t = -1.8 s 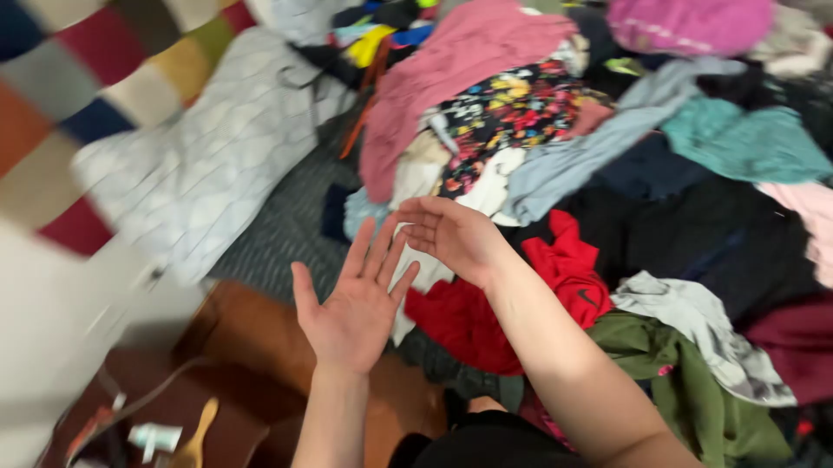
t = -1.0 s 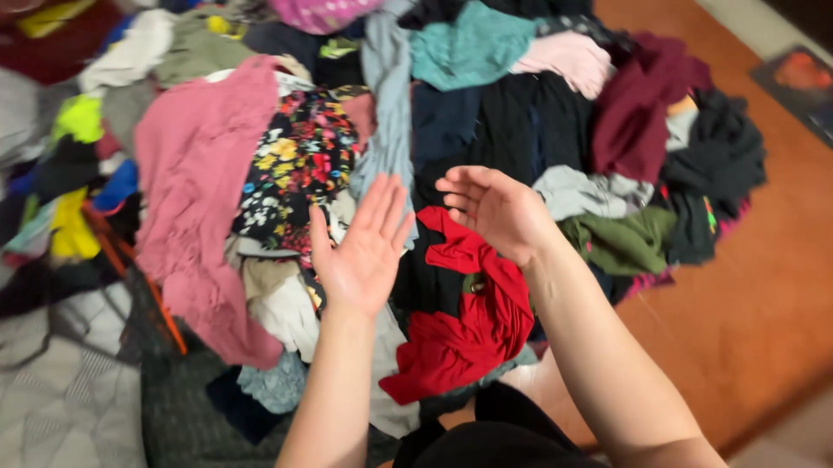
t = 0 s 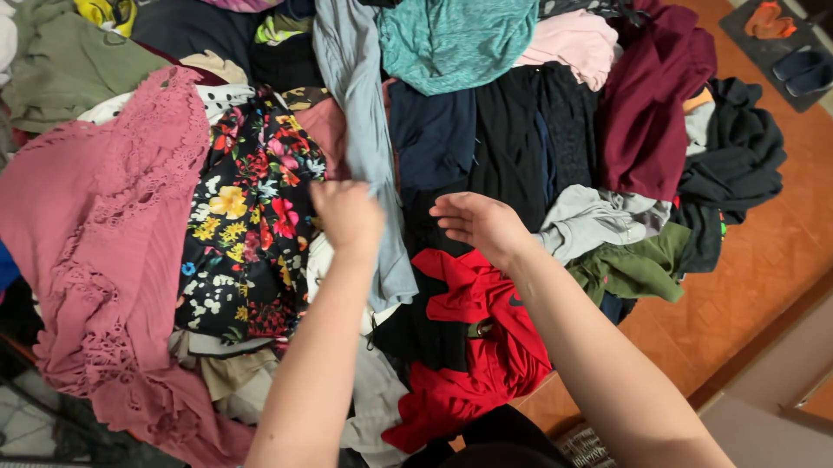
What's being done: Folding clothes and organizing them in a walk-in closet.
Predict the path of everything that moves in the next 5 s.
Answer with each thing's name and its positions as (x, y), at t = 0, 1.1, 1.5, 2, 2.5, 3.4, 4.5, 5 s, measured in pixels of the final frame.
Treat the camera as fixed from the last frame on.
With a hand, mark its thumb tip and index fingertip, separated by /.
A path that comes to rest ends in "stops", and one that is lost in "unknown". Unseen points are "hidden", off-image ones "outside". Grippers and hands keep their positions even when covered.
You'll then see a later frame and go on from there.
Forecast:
light blue ruched garment: (368, 149) (433, 214) (433, 199) (430, 194) (423, 204) (428, 226) (410, 148) (404, 167)
left hand: (375, 196)/(368, 195) (425, 279)/(407, 272) (425, 213)/(413, 212) (427, 225)/(423, 223) (356, 226)/(339, 217) (394, 134)/(381, 140) (320, 36)/outside (395, 281)/(376, 278)
right hand: (460, 198)/(440, 202) (502, 260)/(496, 259) (468, 211)/(490, 198) (474, 182)/(452, 188) (503, 174)/(510, 177) (446, 98)/(460, 87) outside (489, 253)/(511, 249)

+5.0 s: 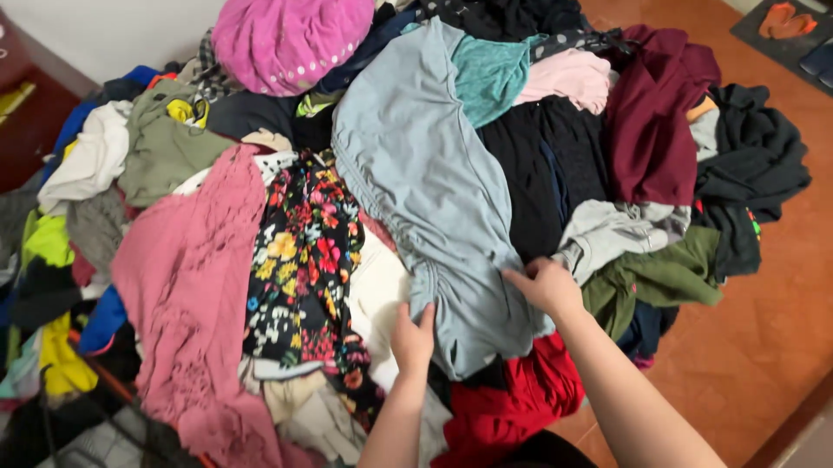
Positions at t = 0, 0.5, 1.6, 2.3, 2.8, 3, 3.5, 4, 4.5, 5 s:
light blue ruched garment: (427, 202) (436, 231) (459, 211) stops
black plastic hanger: hidden hidden hidden (139, 399) (152, 425) (180, 411) (334, 357) (469, 328) (469, 344) (466, 340)
left hand: (426, 304)/(409, 303) (390, 347)/(383, 349) outside outside outside outside (332, 439)/(334, 401) (444, 369)/(441, 358) (453, 354)/(442, 349) (465, 346)/(451, 343)
right hand: (511, 269)/(533, 264) (556, 298)/(574, 290) outside/(272, 466) (176, 394)/(185, 362) outside/(59, 440) outside (282, 462)/(294, 447) (465, 342)/(473, 334) (469, 348)/(473, 339) (473, 344)/(479, 338)

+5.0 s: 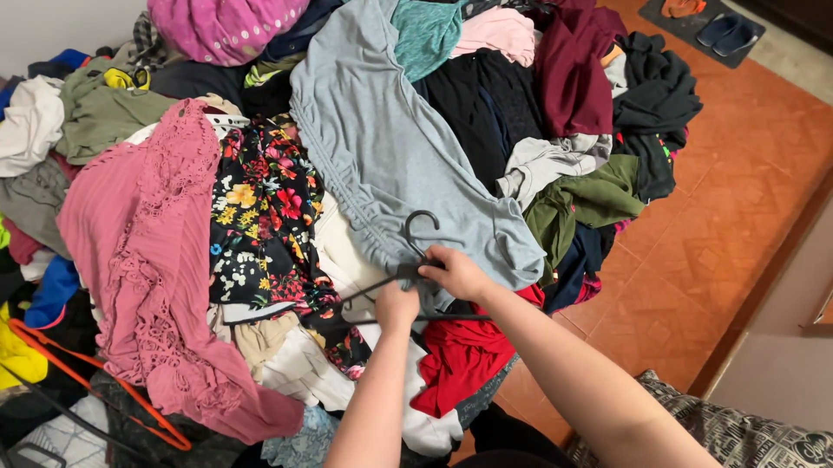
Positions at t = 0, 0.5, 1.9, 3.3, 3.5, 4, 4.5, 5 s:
light blue ruched garment: (397, 162) (392, 151) (391, 232) (620, 283) (700, 294) outside outside outside
black plastic hanger: (419, 283) (424, 263) (417, 191) (722, 102) outside outside outside outside
left hand: (418, 286)/(405, 288) (457, 265)/(467, 266) (319, 234)/(267, 234) (586, 258)/(547, 272) (744, 258)/(704, 265) outside outside outside
right hand: (421, 273)/(427, 268) (447, 247)/(449, 247) (426, 182)/(430, 176) outside outside outside outside outside

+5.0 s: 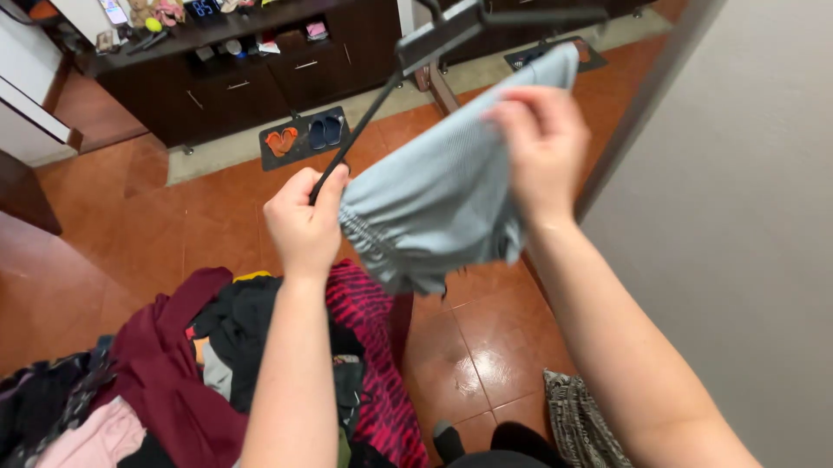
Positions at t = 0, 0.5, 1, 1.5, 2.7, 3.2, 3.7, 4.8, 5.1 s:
light blue ruched garment: (442, 195) (416, 128) (418, 94) (472, 110) (426, 126) (444, 173) (430, 170) (383, 142) (388, 84)
black plastic hanger: (440, 42) (395, 38) outside (481, 22) (434, 77) (430, 83) (420, 85) (370, 41) (358, 5)
left hand: (345, 170)/(342, 187) (385, 146)/(372, 128) (475, 243)/(473, 244) (401, 223)/(401, 229) (445, 157)/(446, 144) (429, 158)/(431, 147) (402, 165)/(410, 157) (309, 103)/(310, 117) (302, 58)/(308, 67)
right hand: (508, 102)/(508, 93) (383, 37)/(382, 12) outside (485, 39)/(461, 18) (435, 90)/(417, 72) (425, 104)/(415, 88) (413, 105)/(406, 90) (472, 67)/(483, 61) (481, 1)/(476, 14)

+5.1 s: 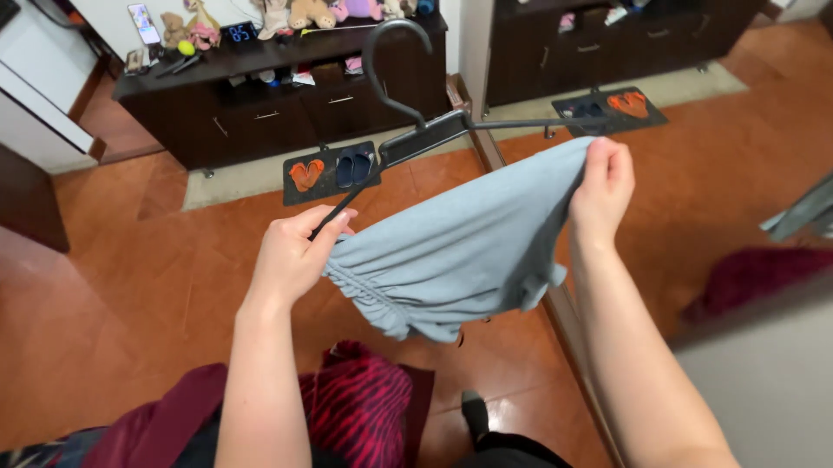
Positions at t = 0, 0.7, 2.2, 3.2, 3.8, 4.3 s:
light blue ruched garment: (456, 247) (331, 134) (64, 73) outside outside outside
black plastic hanger: (427, 140) (307, 57) outside outside outside outside
left hand: (343, 217)/(349, 220) (251, 106)/(255, 118) outside outside outside outside
right hand: (597, 144)/(585, 155) (373, 53)/(378, 47) (99, 22)/(102, 29) outside outside outside

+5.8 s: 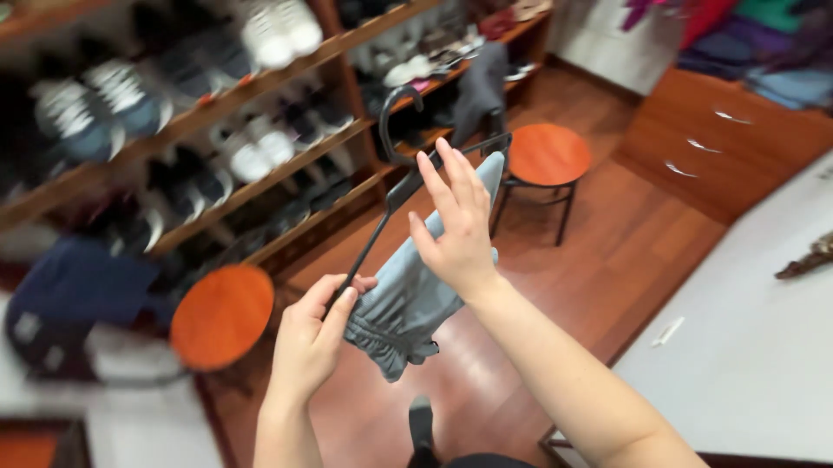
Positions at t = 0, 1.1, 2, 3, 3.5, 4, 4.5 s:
light blue ruched garment: (410, 292) (605, 5) outside outside outside outside outside
black plastic hanger: (410, 186) outside outside outside outside outside outside
left hand: (352, 290)/(366, 286) (573, 9)/(578, 9) outside outside outside outside outside
right hand: (413, 216)/(421, 157) (649, 28)/(664, 1) outside outside outside outside outside

